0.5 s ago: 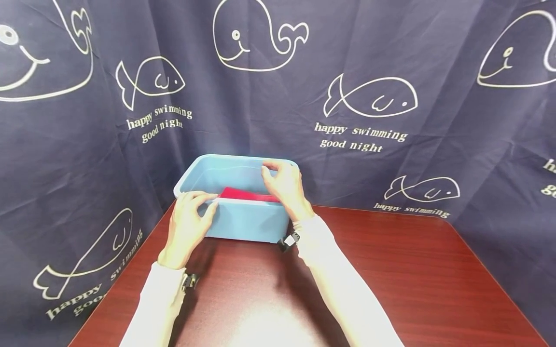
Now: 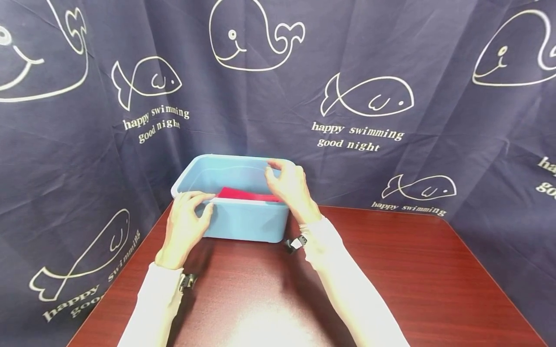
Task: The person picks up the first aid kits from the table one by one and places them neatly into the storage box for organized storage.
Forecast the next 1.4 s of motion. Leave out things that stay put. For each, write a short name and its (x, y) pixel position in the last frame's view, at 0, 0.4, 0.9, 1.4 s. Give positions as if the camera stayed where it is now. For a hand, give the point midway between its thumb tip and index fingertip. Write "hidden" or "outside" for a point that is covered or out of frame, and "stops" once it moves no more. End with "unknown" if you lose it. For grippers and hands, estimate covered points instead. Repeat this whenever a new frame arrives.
right hand: (272, 164) (285, 166) (320, 180) (356, 203)

